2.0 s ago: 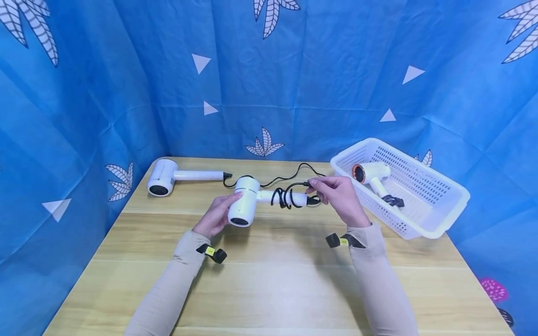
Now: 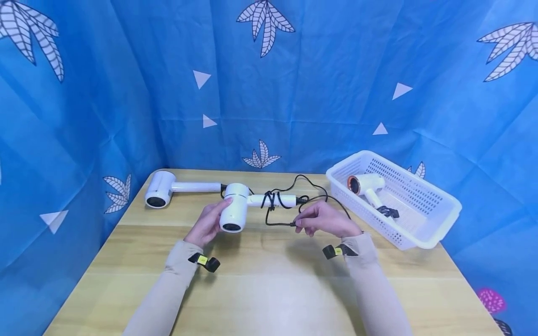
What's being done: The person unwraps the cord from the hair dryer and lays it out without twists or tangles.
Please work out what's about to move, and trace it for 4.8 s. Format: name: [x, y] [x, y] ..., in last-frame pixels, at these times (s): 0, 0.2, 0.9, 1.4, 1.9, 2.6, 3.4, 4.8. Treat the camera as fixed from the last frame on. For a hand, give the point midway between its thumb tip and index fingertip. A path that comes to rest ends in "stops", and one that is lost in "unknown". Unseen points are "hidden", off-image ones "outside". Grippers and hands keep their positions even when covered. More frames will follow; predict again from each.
left hand: [229, 202] [229, 203] [229, 204] [231, 206] stops
right hand: [292, 226] [292, 226] [295, 224] [301, 217] [308, 205] [311, 195] [310, 188] [295, 210]

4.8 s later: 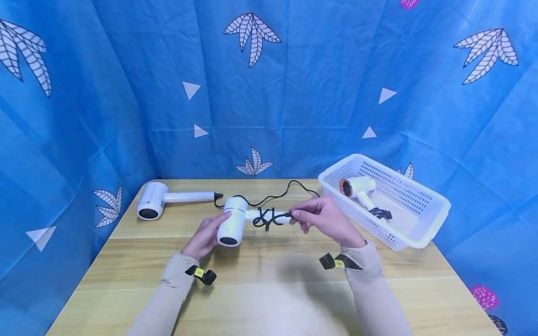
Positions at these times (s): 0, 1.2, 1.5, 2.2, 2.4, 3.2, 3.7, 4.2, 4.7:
black hair dryer power cord: [268, 218] [269, 224] [269, 223] [271, 218] [272, 218] [278, 211] [280, 209] stops
right hand: [287, 214] [280, 232] [280, 232] [283, 230] [284, 229] [293, 219] [301, 209] [306, 200] [310, 190]

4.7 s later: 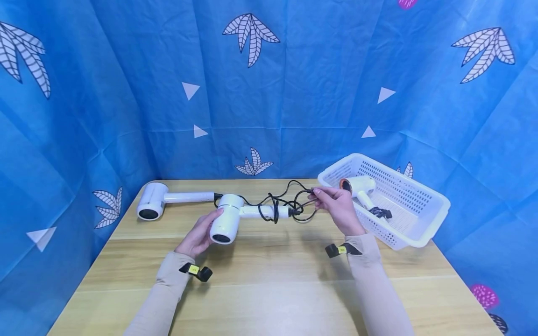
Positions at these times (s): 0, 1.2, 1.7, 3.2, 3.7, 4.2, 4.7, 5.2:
black hair dryer power cord: [277, 206] [284, 214] [273, 223] [275, 222] [277, 221] [278, 217] [279, 214] [282, 211]
right hand: [309, 190] [301, 194] [290, 210] [286, 221] [289, 218] [293, 214] [297, 211] [301, 202]

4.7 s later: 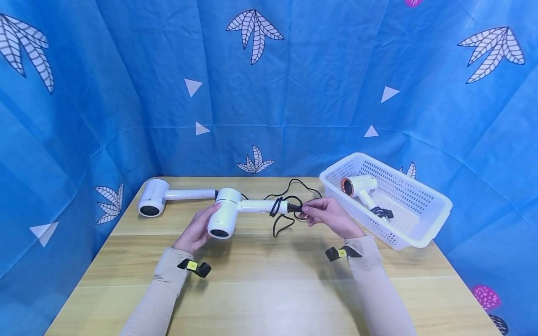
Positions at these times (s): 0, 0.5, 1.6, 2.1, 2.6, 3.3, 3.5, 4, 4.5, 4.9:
black hair dryer power cord: [281, 213] [284, 210] [286, 207] [287, 206] [289, 203] [290, 206] [291, 211] [282, 224] [275, 229] [274, 228]
right hand: [298, 210] [303, 201] [312, 189] [313, 185] [314, 183] [310, 190] [307, 193] [299, 201] [295, 206] [295, 205]

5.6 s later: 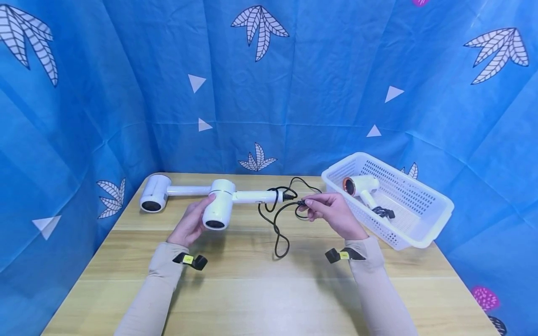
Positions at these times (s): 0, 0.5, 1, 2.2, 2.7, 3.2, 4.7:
white hair dryer: [226, 201] [226, 201] [227, 203] [232, 207] [237, 212] [238, 213] [233, 207]
black hair dryer power cord: [276, 222] [276, 221] [279, 215] [293, 204] [295, 197] [292, 197] [290, 214]
left hand: [210, 198] [211, 198] [212, 199] [218, 203] [224, 208] [225, 210] [219, 204]
right hand: [301, 201] [302, 200] [305, 197] [314, 185] [319, 181] [321, 180] [311, 195]

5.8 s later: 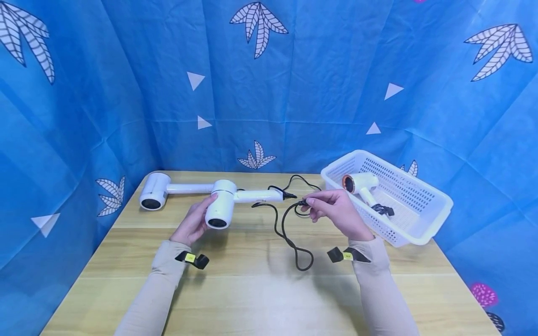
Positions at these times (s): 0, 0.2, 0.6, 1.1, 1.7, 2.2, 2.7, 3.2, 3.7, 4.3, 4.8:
white hair dryer: [228, 201] [227, 201] [227, 200] [227, 201] [231, 205] [234, 208] [231, 208] [218, 205] [186, 206] [169, 216] [159, 217]
black hair dryer power cord: [287, 237] [288, 235] [289, 230] [290, 214] [292, 197] [290, 194] [290, 192] [300, 190] [298, 187] [318, 197] [307, 207]
left hand: [213, 199] [212, 198] [211, 197] [213, 197] [217, 201] [221, 204] [218, 205] [205, 202] [172, 204] [153, 213] [140, 214]
right hand: [302, 201] [303, 199] [305, 199] [310, 191] [315, 184] [319, 179] [324, 177] [337, 174] [355, 172] [415, 173] [394, 194]

